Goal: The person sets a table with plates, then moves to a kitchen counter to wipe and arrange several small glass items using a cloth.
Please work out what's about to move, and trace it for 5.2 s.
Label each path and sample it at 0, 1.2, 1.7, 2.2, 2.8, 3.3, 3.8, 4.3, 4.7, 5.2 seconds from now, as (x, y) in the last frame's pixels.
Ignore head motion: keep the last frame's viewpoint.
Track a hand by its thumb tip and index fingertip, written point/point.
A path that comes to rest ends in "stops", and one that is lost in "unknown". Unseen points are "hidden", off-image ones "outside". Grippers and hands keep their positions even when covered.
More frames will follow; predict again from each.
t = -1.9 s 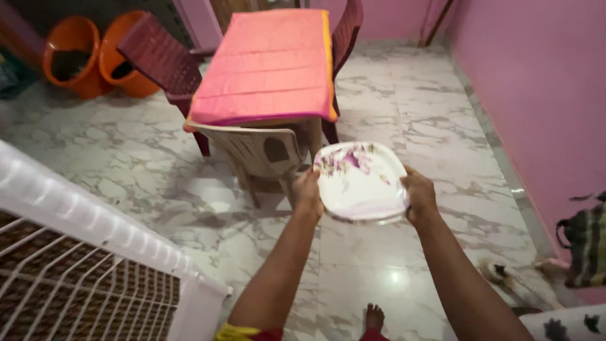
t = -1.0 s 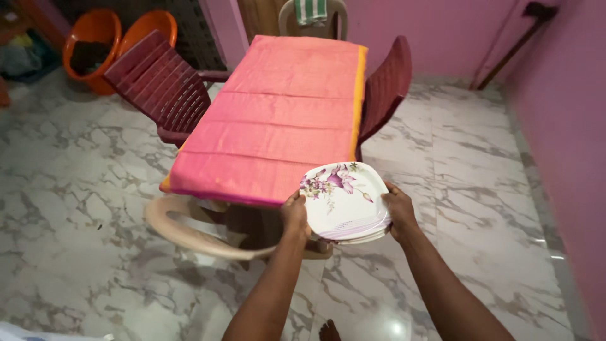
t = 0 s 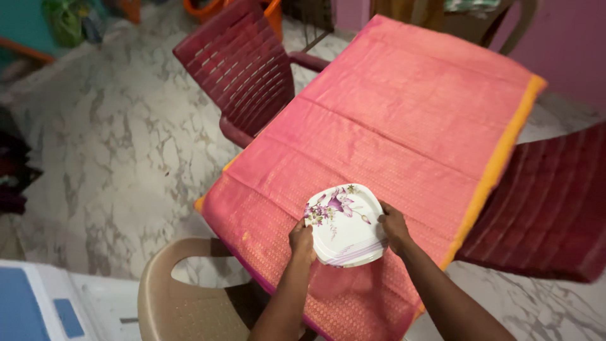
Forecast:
white floral square plate: (346, 224) (348, 224) (349, 222) (355, 191) (435, 168) (472, 158) (469, 159) (464, 165) (469, 161) (469, 161)
left hand: (312, 225)/(314, 215) (315, 225)/(315, 219) (314, 227)/(314, 219) (308, 205)/(313, 195) (407, 184)/(399, 204) (469, 174)/(471, 179) (454, 185)/(458, 186) (439, 182)/(441, 185) (432, 176)/(434, 176) (320, 190)/(306, 195)
right hand: (380, 220)/(374, 202) (381, 210)/(372, 201) (385, 207)/(379, 195) (400, 188)/(392, 176) (474, 139)/(471, 132) (471, 125)/(464, 121) (447, 136)/(444, 131) (443, 145)/(443, 138) (433, 144)/(434, 136) (377, 193)/(377, 192)

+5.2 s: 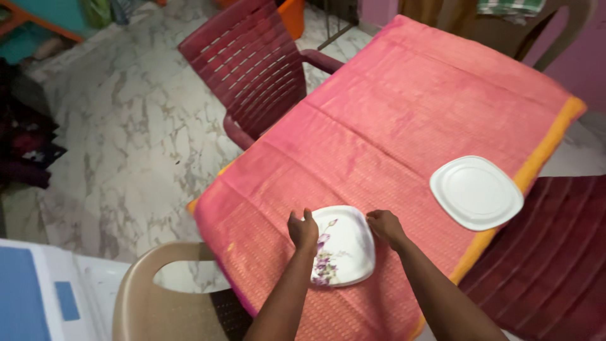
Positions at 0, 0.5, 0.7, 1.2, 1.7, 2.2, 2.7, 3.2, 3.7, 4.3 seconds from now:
white floral square plate: (339, 245) (341, 246) (340, 245) (325, 171) (328, 136) (318, 117) (328, 114) stops
left hand: (307, 209)/(294, 211) (301, 224)/(303, 238) (298, 223)/(299, 237) (293, 179)/(290, 177) (303, 158)/(297, 149) (310, 141)/(291, 136) (325, 134)/(307, 127) (327, 137)/(313, 129) (325, 140)/(316, 130) (324, 152)/(319, 148)
right hand: (368, 219)/(368, 216) (365, 227)/(367, 227) (366, 225)/(366, 226) (358, 150)/(353, 146) (362, 121)/(356, 116) (347, 106)/(344, 99) (355, 98)/(352, 94) (354, 103)/(349, 97) (352, 103)/(350, 97) (361, 131)/(358, 128)

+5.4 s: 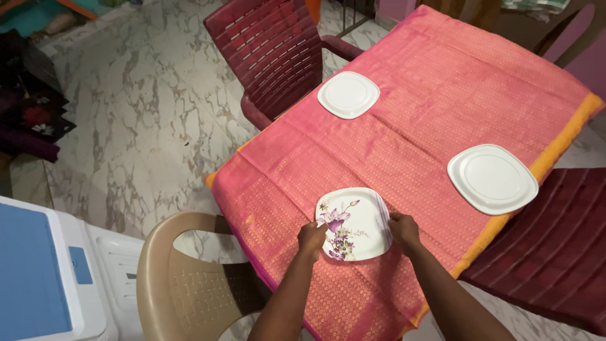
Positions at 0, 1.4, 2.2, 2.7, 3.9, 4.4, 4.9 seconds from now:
white floral square plate: (353, 224) (587, 148) outside outside (480, 64) (465, 67) (466, 74)
left hand: (327, 225)/(322, 224) (538, 166)/(522, 150) outside outside/(603, 53) (489, 76)/(469, 70) (469, 78)/(456, 69) (464, 90)/(448, 86)
right hand: (390, 221)/(389, 215) outside outside outside (530, 42)/(512, 31) (507, 46)/(496, 33) (518, 50)/(500, 38)

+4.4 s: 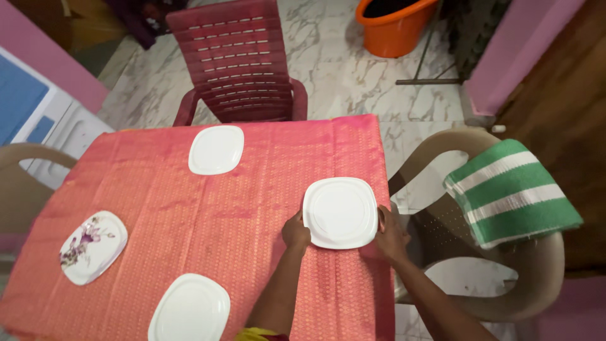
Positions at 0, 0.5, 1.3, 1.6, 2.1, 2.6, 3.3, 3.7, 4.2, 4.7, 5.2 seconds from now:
white floral square plate: (94, 247) (94, 247) (94, 247) (94, 247) (94, 247) (94, 247) (94, 247) (94, 247) (89, 244) (101, 245) (71, 216)
left hand: (301, 226)/(304, 208) (306, 234)/(301, 216) (261, 267)/(257, 268) outside/(166, 316) outside outside outside outside/(1, 252) (59, 243)/(66, 229) (85, 231)/(90, 225) (45, 203)/(52, 199)
right hand: (378, 231)/(383, 208) (381, 244)/(380, 217) (315, 250)/(320, 244) (220, 315)/(216, 284) outside (73, 317)/(69, 288) (47, 277)/(53, 256) (75, 259)/(86, 241) (109, 241)/(123, 226) (115, 253)/(128, 248) (93, 225)/(107, 220)

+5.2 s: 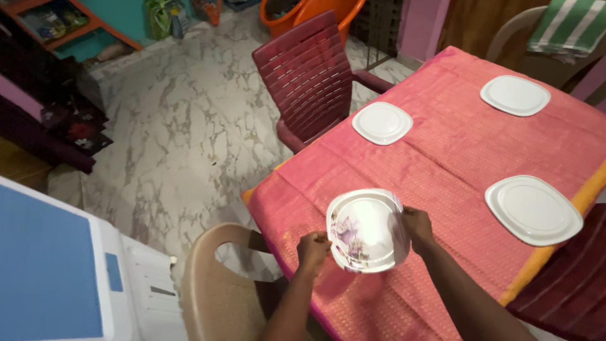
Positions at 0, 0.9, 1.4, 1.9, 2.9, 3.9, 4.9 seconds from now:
white floral square plate: (367, 230) (323, 245) (324, 247) (320, 247) (322, 245) (326, 272) hidden
left hand: (330, 242)/(330, 235) (289, 261)/(292, 259) (291, 264)/(296, 263) (314, 265)/(301, 243) (321, 272)/(302, 243) outside/(304, 312) outside
right hand: (399, 215)/(395, 211) (359, 236)/(354, 220) (352, 229)/(353, 221) (326, 243)/(332, 221) (325, 258)/(324, 238) (342, 328)/(332, 296) outside

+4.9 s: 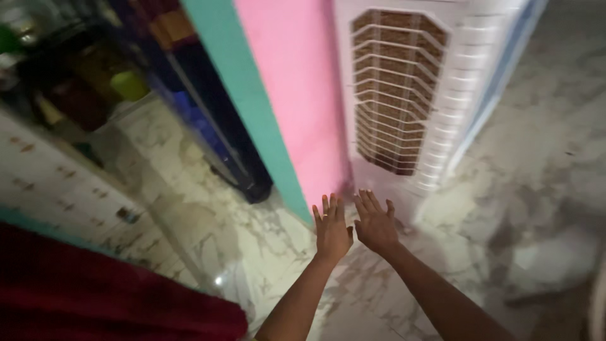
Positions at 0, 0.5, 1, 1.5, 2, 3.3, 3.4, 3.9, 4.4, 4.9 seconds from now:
left hand: (350, 229)/(339, 199) (268, 196)/(247, 176) (204, 176)/(179, 166) (130, 159)/(106, 153) (101, 128)/(80, 119) (69, 71)/(56, 64) (66, 66)/(52, 58) (42, 50)/(23, 40) (34, 46)/(18, 39) (25, 45)/(9, 40)
right hand: (357, 222)/(357, 195) (269, 185)/(261, 166) (203, 168)/(189, 155) (131, 156)/(118, 145) (112, 125)/(102, 116) (72, 68)/(66, 61) (71, 63)/(65, 55) (48, 46)/(40, 36) (37, 40)/(30, 31) (30, 40)/(23, 33)

